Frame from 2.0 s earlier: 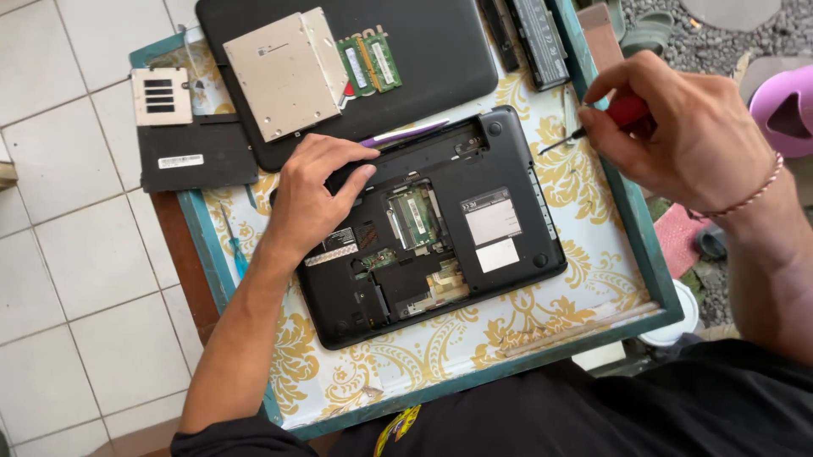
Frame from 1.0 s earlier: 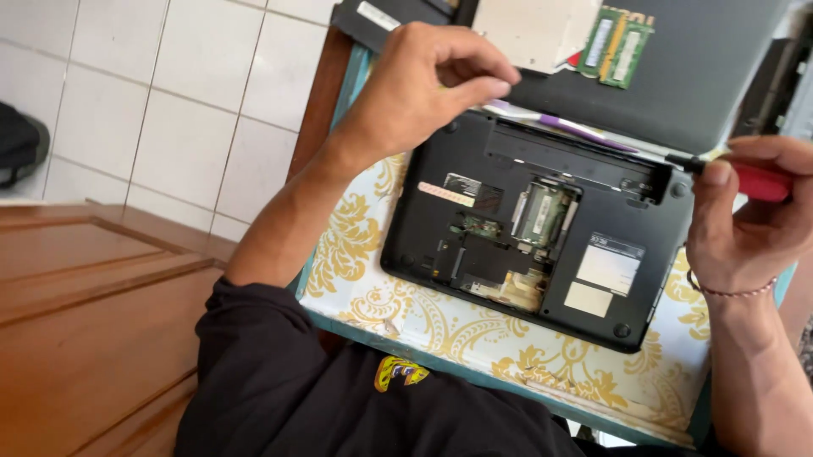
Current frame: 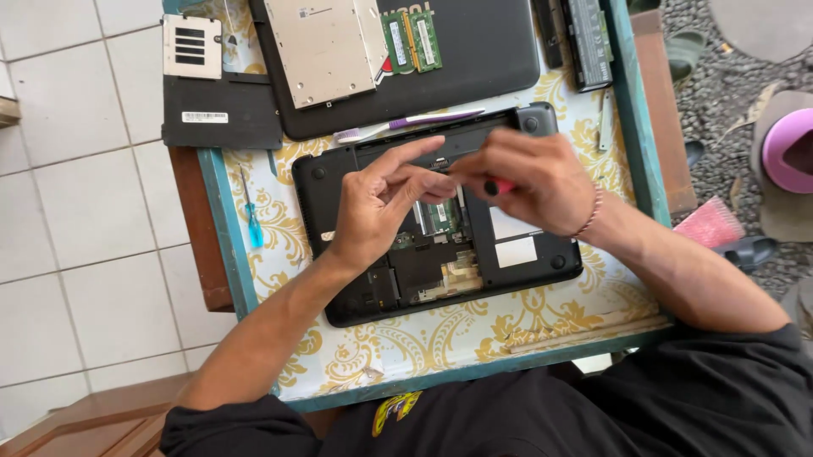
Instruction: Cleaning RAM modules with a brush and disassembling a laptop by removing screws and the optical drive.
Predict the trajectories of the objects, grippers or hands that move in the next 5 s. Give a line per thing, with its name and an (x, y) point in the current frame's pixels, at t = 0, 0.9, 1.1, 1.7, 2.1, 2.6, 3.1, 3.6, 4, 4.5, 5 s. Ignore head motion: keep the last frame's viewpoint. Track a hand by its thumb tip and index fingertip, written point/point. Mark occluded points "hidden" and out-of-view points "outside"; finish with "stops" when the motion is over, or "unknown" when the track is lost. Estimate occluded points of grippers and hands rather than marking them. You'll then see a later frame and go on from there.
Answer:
red-handled screwdriver: (488, 185) (601, 157) (620, 132) (566, 155) (518, 198) (538, 280) (489, 281) hidden hidden hidden hidden
left hand: (437, 177)/(442, 143) (415, 175)/(418, 160) (420, 179)/(422, 162) (433, 198)/(440, 168) (450, 232)/(458, 177) (473, 269)/(494, 224) (472, 253)/(495, 221) (469, 253)/(494, 222) (472, 255)/(495, 223) (487, 255)/(496, 223) (485, 255)/(494, 225)
right hand: (467, 172)/(464, 174) (586, 172)/(599, 160) (597, 142)/(616, 135) (568, 148)/(591, 131) (505, 198)/(516, 179) (536, 288)/(541, 273) (493, 307)/(495, 290) (480, 305)/(505, 309) (491, 309)/(498, 297) (518, 312)/(492, 300) (491, 328)/(489, 307)

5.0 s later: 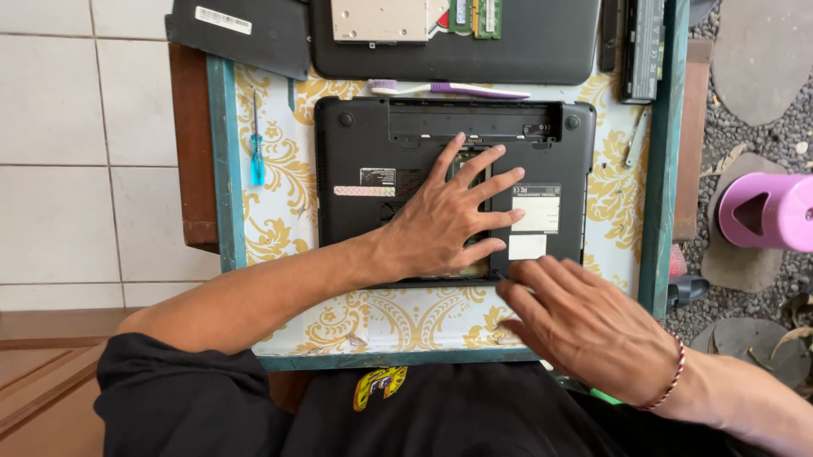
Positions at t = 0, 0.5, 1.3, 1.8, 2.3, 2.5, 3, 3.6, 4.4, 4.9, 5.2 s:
red-handled screwdriver: hidden hidden (509, 285) (526, 314) (503, 278) (511, 280) stops
right hand: (505, 320)/(507, 298) (496, 312)/(512, 288) (507, 307)/(520, 289) (509, 310)/(507, 300) (521, 301)/(509, 278) (507, 305)/(515, 276) (515, 311)/(513, 287) (525, 302)/(517, 286) (522, 314)/(510, 288) (513, 299)/(522, 287) (496, 317)/(521, 283)

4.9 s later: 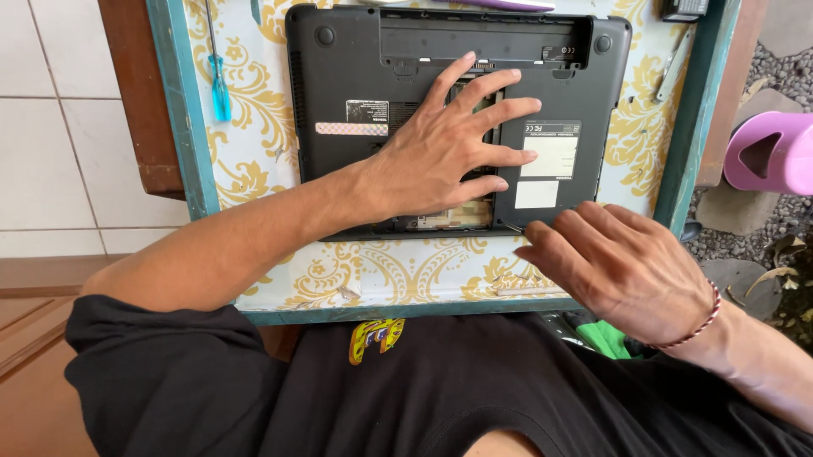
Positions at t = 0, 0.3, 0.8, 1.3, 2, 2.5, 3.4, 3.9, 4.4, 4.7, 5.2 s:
red-handled screwdriver: (518, 230) (524, 233) (521, 233) (524, 233) (528, 230) (578, 227) (640, 182) (573, 197) (618, 176) (686, 105) (676, 106)
left hand: (507, 186)/(531, 160) (507, 186)/(530, 160) (507, 185)/(531, 160) (507, 186)/(531, 160) (510, 185)/(535, 162) (509, 192)/(535, 162) (544, 149)/(529, 173) (546, 172)/(518, 207) (552, 160)/(524, 196) (523, 153)/(514, 149) (486, 92)/(480, 89)
right hand: (525, 254)/(537, 240) (505, 273)/(536, 236) (539, 259)/(529, 240) (538, 260)/(535, 240) (532, 257)/(540, 231) (588, 239)/(589, 218) (586, 168)/(584, 202) (530, 183)/(543, 163) (586, 148)/(591, 135) (662, 86)/(675, 93) (662, 92)/(669, 88)

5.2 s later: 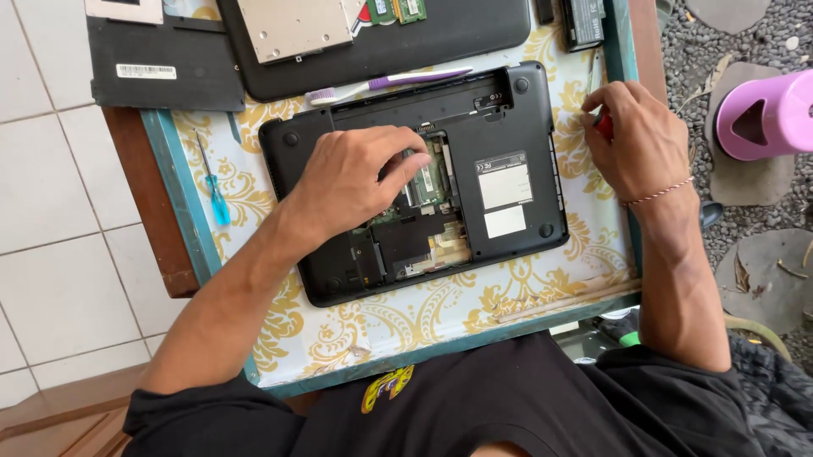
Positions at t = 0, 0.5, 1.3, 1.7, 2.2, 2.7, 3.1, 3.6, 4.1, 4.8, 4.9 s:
red-handled screwdriver: (602, 123) (677, 85) (405, 233) (378, 248) (348, 260) hidden hidden hidden hidden hidden hidden
left hand: (423, 157)/(419, 155) (411, 152)/(398, 139) (377, 122)/(358, 121) (378, 125)/(361, 124) stops
right hand: (586, 115)/(590, 110) (655, 83)/(659, 52) (398, 241)/(404, 240) (373, 252)/(365, 242) (344, 274)/(370, 258) (367, 275)/(364, 276) (365, 267)/(341, 270) (355, 275)/(337, 263) (338, 289)/(342, 256) (348, 297)/(352, 261) (352, 285)/(349, 263)

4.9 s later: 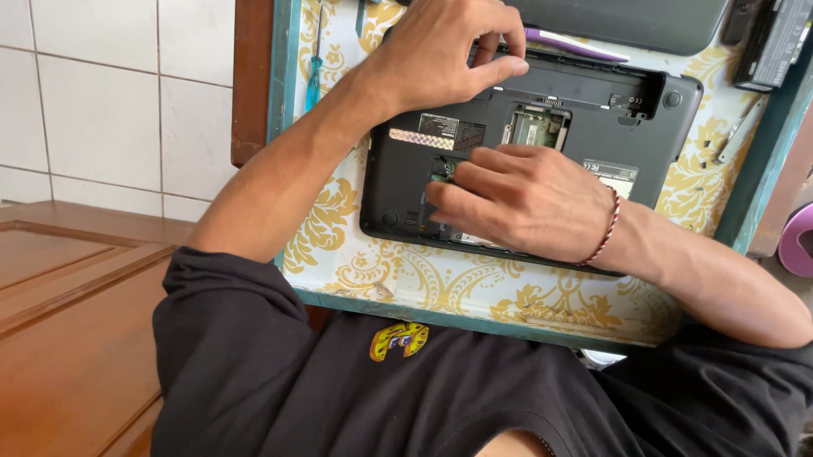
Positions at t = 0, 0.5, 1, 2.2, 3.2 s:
left hand: (521, 72)/(513, 61) (520, 69)/(512, 61) (523, 64)/(510, 60) (528, 56)/(516, 60) (510, 47)/(477, 38)
right hand: (438, 218)/(447, 194) (459, 202)/(439, 184) (436, 212)/(438, 182) (432, 207)/(452, 189) (424, 196)/(435, 170)

